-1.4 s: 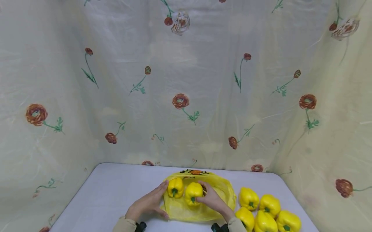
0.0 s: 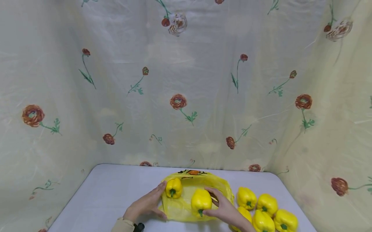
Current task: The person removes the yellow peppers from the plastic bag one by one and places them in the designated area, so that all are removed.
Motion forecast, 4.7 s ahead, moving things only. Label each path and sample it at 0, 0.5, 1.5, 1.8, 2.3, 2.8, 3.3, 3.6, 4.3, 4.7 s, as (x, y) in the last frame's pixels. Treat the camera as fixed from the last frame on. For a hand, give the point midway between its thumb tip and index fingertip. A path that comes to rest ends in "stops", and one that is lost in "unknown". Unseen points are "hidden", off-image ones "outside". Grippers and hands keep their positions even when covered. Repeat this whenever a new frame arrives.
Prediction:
yellow bell pepper: (201, 202) (208, 213) (206, 228) stops
right hand: (206, 192) (212, 202) (211, 218) (211, 220) (212, 221) unknown

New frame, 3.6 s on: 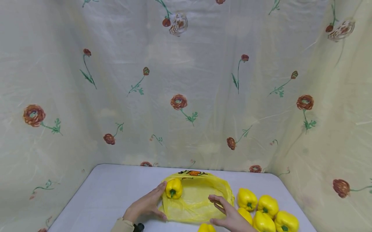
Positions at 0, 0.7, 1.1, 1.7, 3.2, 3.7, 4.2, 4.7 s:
right hand: (212, 200) (202, 187) (197, 181) (191, 173) (180, 180) (180, 182) stops

